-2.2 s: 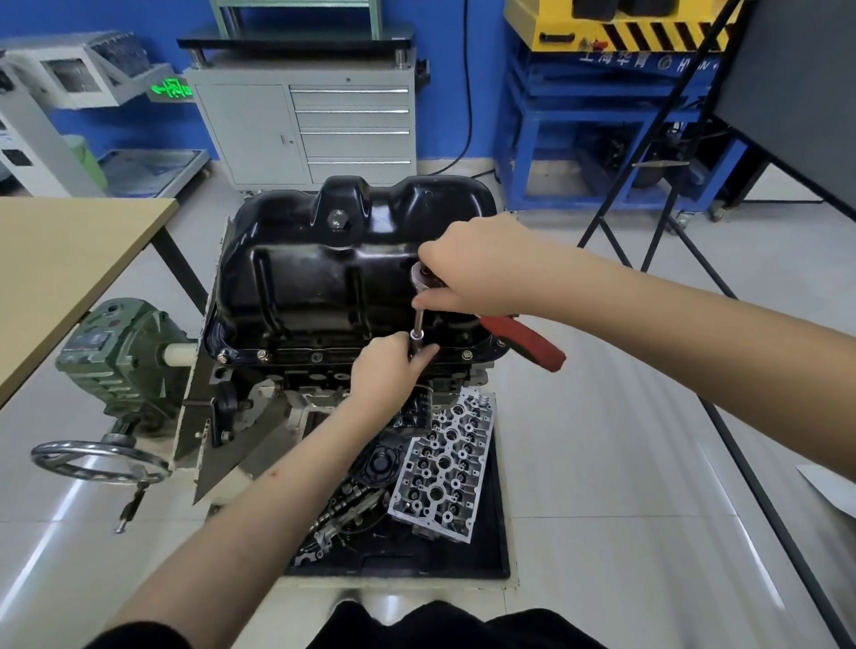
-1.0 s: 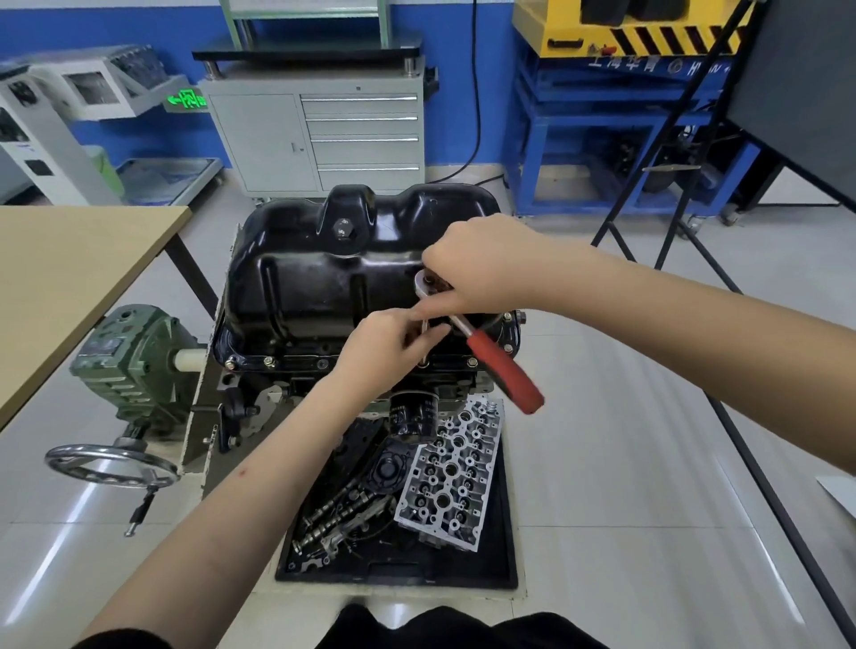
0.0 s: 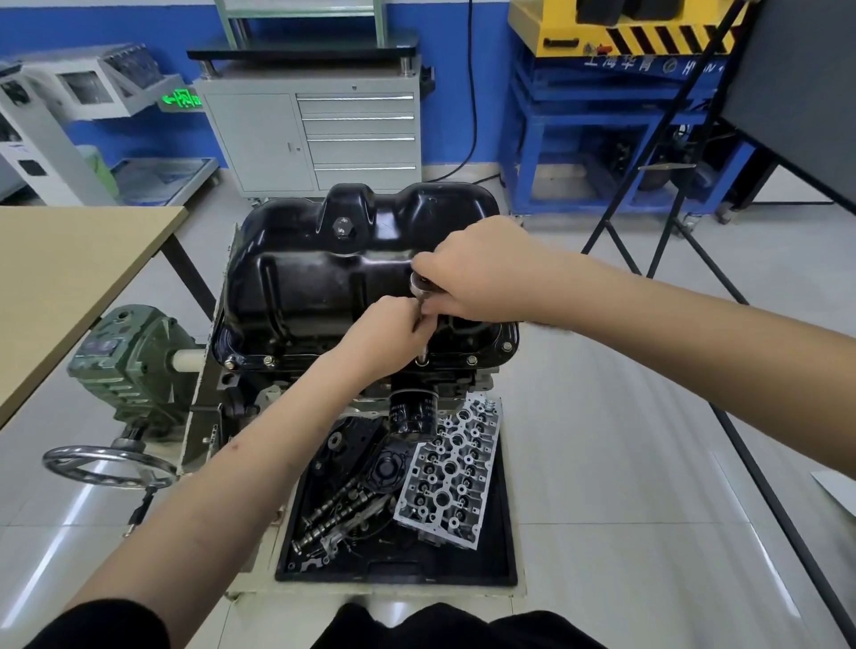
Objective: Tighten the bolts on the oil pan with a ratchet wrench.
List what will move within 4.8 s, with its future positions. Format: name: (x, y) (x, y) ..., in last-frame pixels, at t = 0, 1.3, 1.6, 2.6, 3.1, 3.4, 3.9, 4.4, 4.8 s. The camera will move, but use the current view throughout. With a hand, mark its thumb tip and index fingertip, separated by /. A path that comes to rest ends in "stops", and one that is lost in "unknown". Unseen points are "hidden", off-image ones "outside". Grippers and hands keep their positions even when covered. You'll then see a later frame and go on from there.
red-handled ratchet wrench: (423, 285) (495, 328) (423, 290) (484, 329) (494, 328) (513, 317) (473, 344) (423, 288) (503, 335)
right hand: (413, 293)/(425, 265) (416, 294)/(452, 272) (417, 293)/(426, 269) (417, 297)/(468, 277) (421, 289)/(468, 280) (424, 292)/(454, 281) (416, 285)/(458, 286) (431, 280)/(436, 273) (423, 279)/(445, 272)

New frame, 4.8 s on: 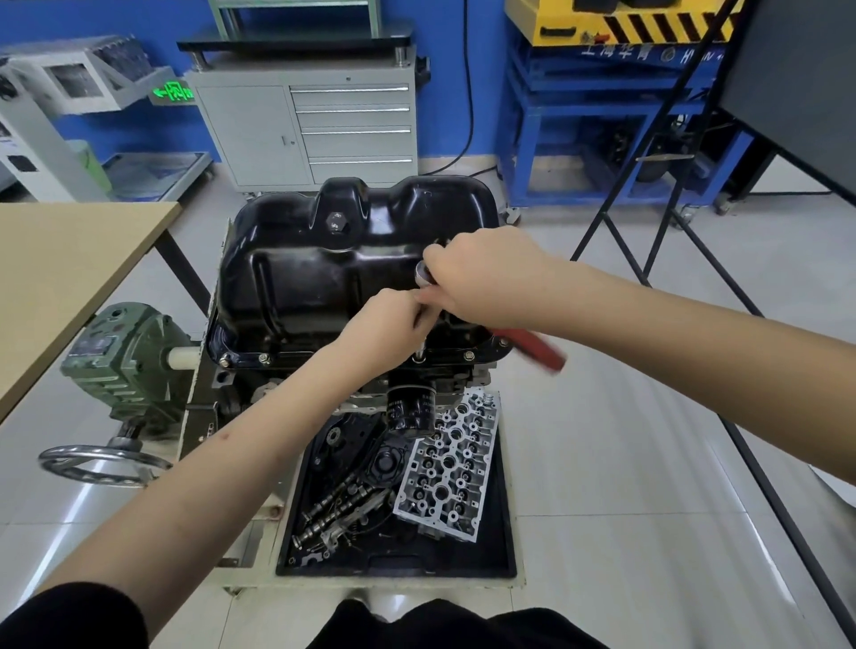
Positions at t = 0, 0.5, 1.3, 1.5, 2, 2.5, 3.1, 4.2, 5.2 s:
red-handled ratchet wrench: (500, 331) (424, 289) (426, 279) (428, 289) (413, 279) (433, 284) (447, 207) (375, 279) (358, 270)
left hand: (431, 301)/(416, 330) (428, 302)/(408, 326) (431, 298)/(409, 322) (436, 303)/(409, 329) (419, 302)/(404, 327) (433, 302)/(415, 326) (423, 255)/(399, 281) (377, 297)/(367, 321) (369, 302)/(358, 322)
right hand: (418, 274)/(441, 268) (435, 271)/(409, 257) (423, 275)/(427, 253) (431, 282)/(419, 262) (401, 276)/(429, 278) (408, 288)/(398, 284) (388, 210)/(416, 224) (320, 282)/(339, 286) (328, 282)/(364, 261)

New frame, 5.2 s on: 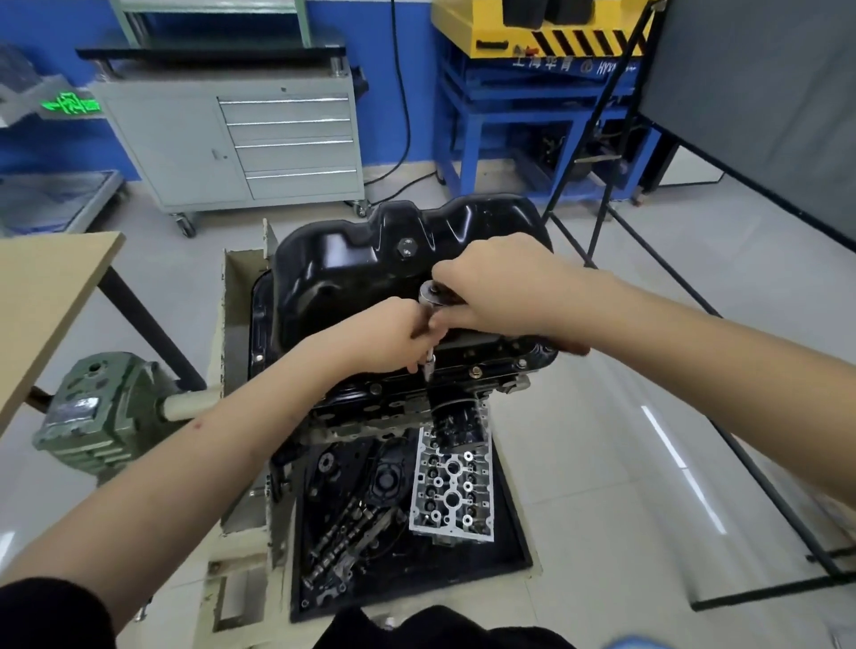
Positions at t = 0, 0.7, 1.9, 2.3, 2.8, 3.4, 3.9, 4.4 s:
red-handled ratchet wrench: (435, 296) (454, 295) (450, 304) (448, 310) (456, 311) (457, 302) (456, 303) (463, 297)
left hand: (441, 326)/(426, 346) (454, 330)/(426, 353) (454, 328)/(429, 347) (456, 329)/(426, 350) (462, 327)/(428, 347) (457, 329)/(428, 345) (454, 331)/(423, 343) (456, 321)/(440, 338)
right hand: (422, 312)/(449, 287) (440, 311)/(463, 284) (437, 309)/(428, 285) (448, 301)/(435, 282) (450, 304)/(436, 290) (420, 312)/(457, 291) (425, 312)/(458, 287) (430, 301)/(447, 314)

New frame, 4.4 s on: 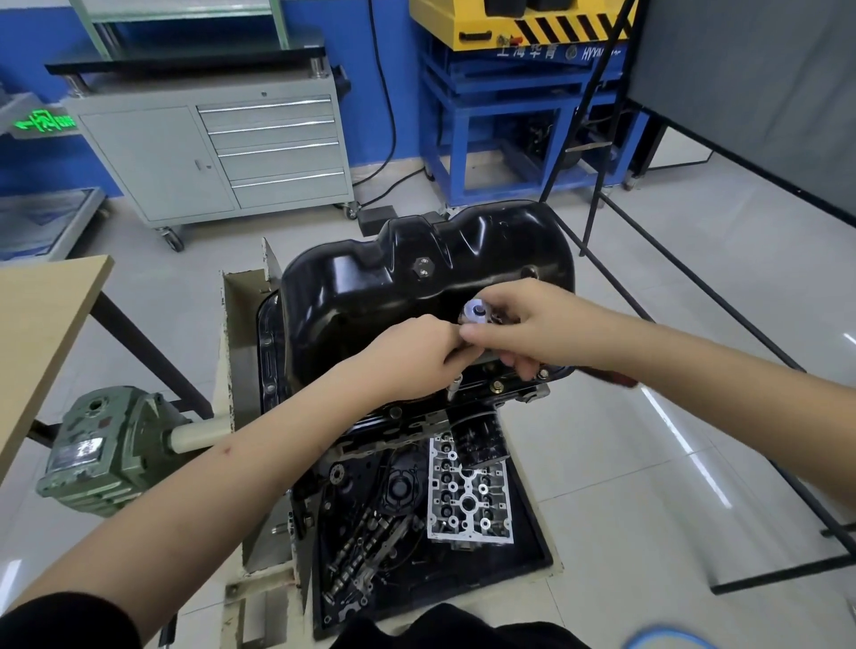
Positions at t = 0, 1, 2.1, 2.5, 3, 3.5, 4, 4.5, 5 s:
red-handled ratchet wrench: (487, 317) (479, 326) (522, 419) (491, 334) (545, 378) (496, 337) (546, 364) (486, 401) (471, 383)
left hand: (479, 341)/(462, 358) (473, 347)/(450, 365) (471, 360)/(448, 378) (480, 359)/(453, 374) (483, 360)/(461, 367) (477, 360)/(452, 374) (478, 354)/(452, 370) (452, 365)/(451, 372) (441, 353)/(439, 365)
right hand: (455, 326)/(474, 339) (450, 339)/(469, 335) (459, 336)/(491, 358) (493, 351)/(490, 343) (472, 361)/(448, 328) (493, 359)/(440, 333) (478, 360)/(447, 324) (451, 359)/(448, 307) (426, 366)/(425, 308)

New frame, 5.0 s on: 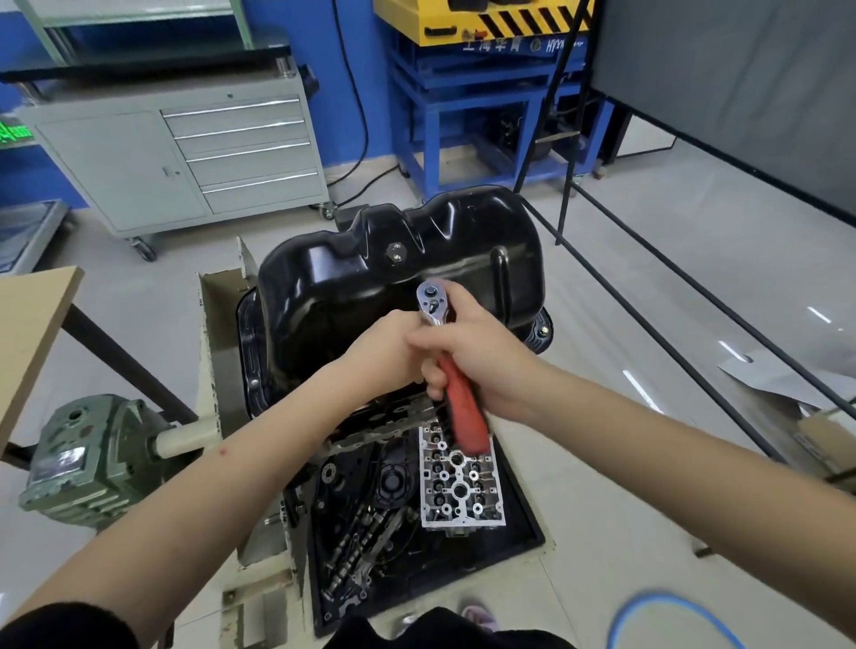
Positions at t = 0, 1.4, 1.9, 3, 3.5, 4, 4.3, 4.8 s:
red-handled ratchet wrench: (448, 361) (483, 367) (509, 338) (484, 292) (507, 355) (486, 360) (461, 307) (464, 387)
left hand: (419, 336)/(417, 347) (433, 349)/(436, 364) (470, 330)/(467, 314) (439, 331)/(448, 324) (456, 326)/(452, 320) (428, 334)/(430, 342) (451, 331)/(429, 350) (424, 342)/(421, 356)
right hand: (403, 346)/(400, 291) (432, 357)/(400, 299) (464, 338)/(476, 372) (496, 310)/(468, 297) (457, 329)/(440, 283) (424, 340)/(406, 312) (454, 330)/(404, 311) (411, 328)/(412, 315)

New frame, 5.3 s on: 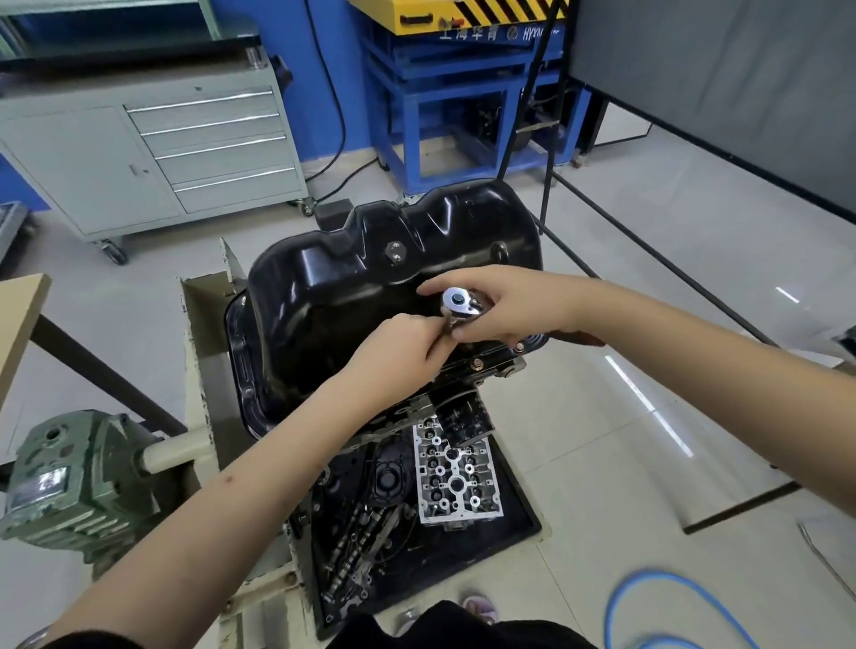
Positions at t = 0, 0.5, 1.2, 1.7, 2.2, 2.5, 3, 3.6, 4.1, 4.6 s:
red-handled ratchet wrench: (472, 305) (497, 357) (451, 371) (470, 285) (478, 358) (512, 325) (507, 357) (454, 318) (447, 317) (443, 318)
left hand: (452, 330)/(435, 349) (440, 336)/(432, 353) (428, 361)/(450, 370) (450, 327)/(436, 356) (433, 341)/(433, 338) (453, 317)/(438, 324) (438, 331)/(437, 357) (452, 331)/(435, 360) (454, 333)/(434, 365) (451, 336)/(432, 371)
right hand: (450, 335)/(410, 291) (432, 334)/(404, 289) (409, 320)/(413, 283) (457, 300)/(420, 298) (429, 350)/(425, 331) (457, 320)/(433, 298) (424, 322)/(453, 301) (448, 325)/(422, 303) (439, 330)/(425, 305) (433, 330)/(433, 301)

